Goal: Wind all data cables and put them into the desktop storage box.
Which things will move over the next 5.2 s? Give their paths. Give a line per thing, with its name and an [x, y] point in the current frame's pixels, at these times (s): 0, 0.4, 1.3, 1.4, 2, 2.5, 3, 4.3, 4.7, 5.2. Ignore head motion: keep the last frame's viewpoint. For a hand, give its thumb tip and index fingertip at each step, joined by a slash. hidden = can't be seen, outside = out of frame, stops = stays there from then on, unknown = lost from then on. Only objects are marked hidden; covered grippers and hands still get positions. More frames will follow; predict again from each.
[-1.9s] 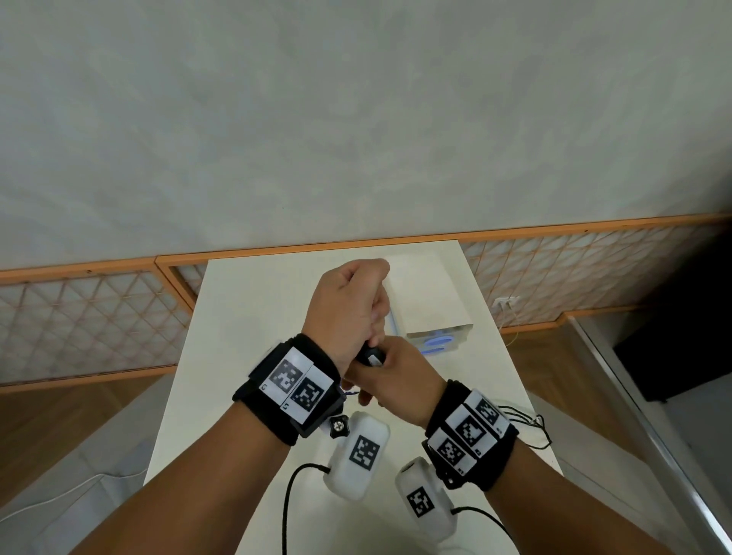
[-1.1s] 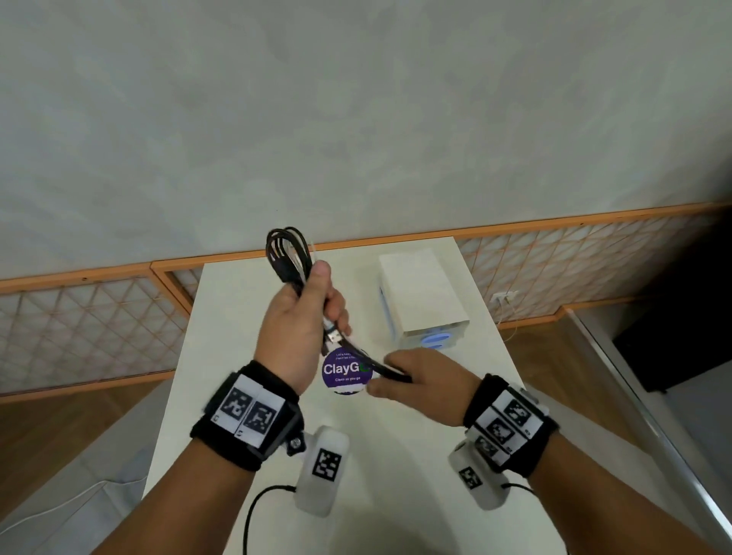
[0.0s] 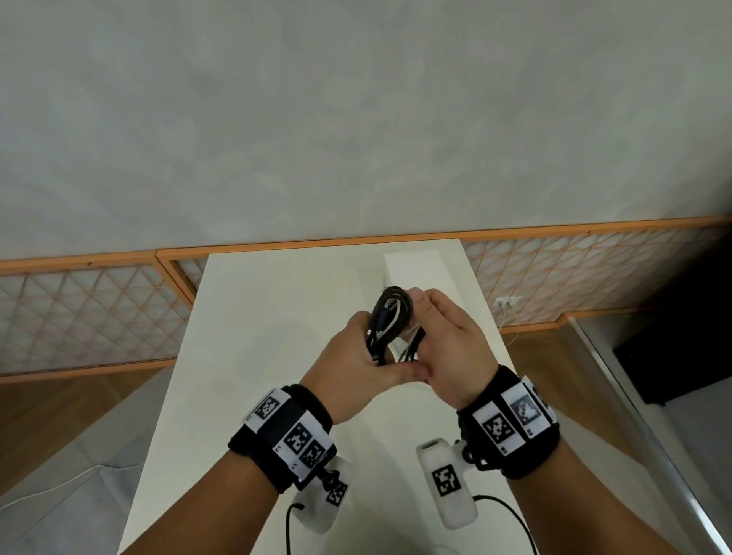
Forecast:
bundle of black and white data cables: [389, 326] [390, 321] [377, 315] [352, 300] [323, 277] [403, 337] [386, 331] [362, 302] [363, 318] [277, 284]
left hand: [430, 369]/[398, 332] [398, 366]/[404, 363] [409, 341]/[393, 362] [394, 319]/[387, 343] [375, 292]/[353, 314] [413, 366]/[404, 360] [427, 366]/[408, 354] [380, 336]/[388, 335] [398, 350]/[396, 357] [332, 295]/[315, 303]
right hand: [408, 288]/[396, 313] [356, 311]/[389, 310] [376, 270]/[372, 255] [386, 293]/[396, 251] [403, 369]/[420, 383] [399, 353]/[397, 357] [455, 289]/[422, 306] [322, 290]/[355, 326] [338, 292]/[340, 290] [387, 383]/[392, 397]

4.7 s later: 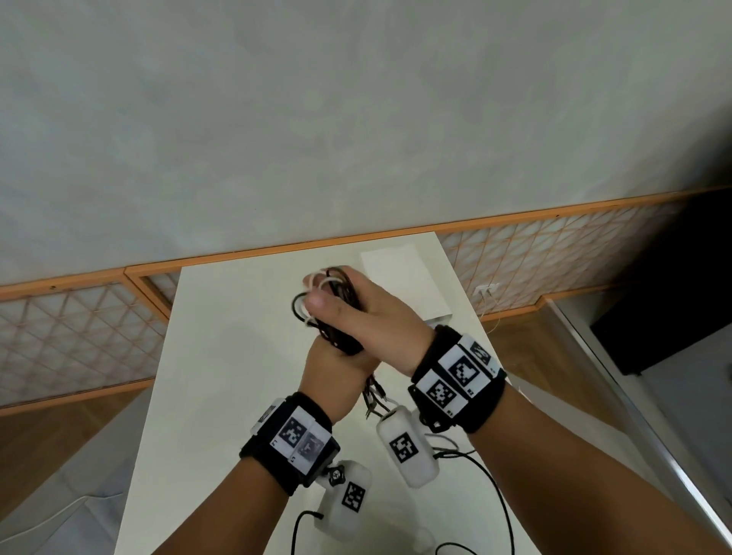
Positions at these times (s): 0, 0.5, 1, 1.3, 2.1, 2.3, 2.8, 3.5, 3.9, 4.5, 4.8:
bundle of black and white data cables: [337, 320] [247, 294] [363, 343] [319, 324] [341, 340] [343, 341] [355, 346] [261, 303] [318, 332] [355, 343] [333, 337]
left hand: [376, 349]/[373, 356] [305, 299]/[287, 309] [380, 369]/[377, 369] [348, 339]/[332, 372] [392, 363]/[381, 365] [395, 360]/[381, 371] [378, 372]/[378, 385] [305, 288]/[319, 307] [365, 362]/[358, 346] [368, 359]/[354, 346] [354, 363]/[343, 373]
right hand: [307, 297]/[311, 294] [367, 382]/[374, 396] [375, 350]/[368, 361] [396, 346]/[407, 358] [385, 282]/[346, 300] [363, 282]/[336, 303] [332, 300]/[329, 332] [340, 388]/[349, 399] [362, 357]/[367, 369] [372, 357]/[369, 377] [376, 340]/[385, 348]

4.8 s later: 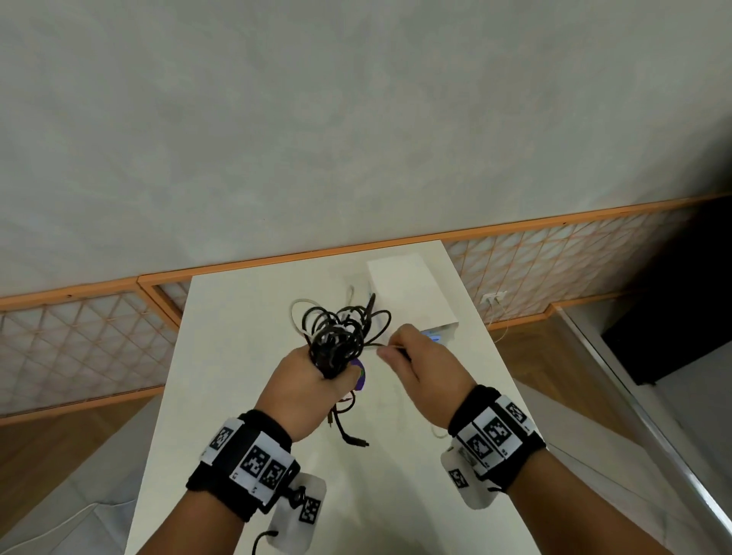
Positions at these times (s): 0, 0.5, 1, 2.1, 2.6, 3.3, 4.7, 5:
bundle of black and white data cables: [339, 344] [354, 351] [298, 321] [365, 358] [374, 364] [393, 384] [398, 321] [412, 326]
left hand: [359, 370]/[349, 380] [403, 374]/[381, 398] [345, 325]/[343, 346] [399, 382]/[397, 374] [401, 380]/[402, 386] [408, 431]/[412, 437] [411, 337]/[403, 348] [426, 342]/[415, 353]
right hand: [381, 347]/[390, 355] [379, 320]/[366, 336] [347, 377]/[339, 374] [416, 357]/[400, 376] [406, 332]/[381, 339] [362, 376]/[369, 367] [438, 368]/[428, 371] [426, 353]/[421, 355]

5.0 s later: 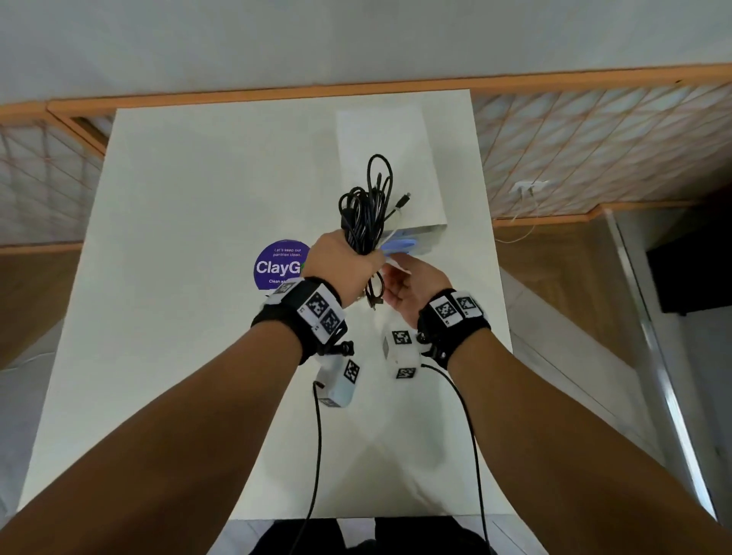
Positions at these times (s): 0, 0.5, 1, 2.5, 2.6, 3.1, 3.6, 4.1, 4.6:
bundle of black and white data cables: [366, 223] [367, 225] [361, 222] [396, 269] [399, 271] [389, 271] [384, 265] [384, 270] [383, 281]
clear drawer with blue handle: [403, 248] [406, 267] [398, 290] [392, 291] [394, 291] [392, 288] stops
left hand: [383, 251]/[364, 264] [383, 248]/[370, 263] [375, 244]/[364, 260] [419, 275]/[360, 245] [414, 280]/[370, 247] [418, 317]/[424, 310] [400, 295]/[411, 277] [410, 287]/[399, 245] [367, 217]/[378, 187]
right hand: [394, 259]/[388, 260] [396, 283]/[384, 294] [395, 332]/[377, 340] [388, 337]/[373, 343] [391, 336]/[375, 344] [390, 338]/[376, 342] [408, 320]/[379, 334] [398, 326]/[373, 336] [401, 326]/[377, 337]

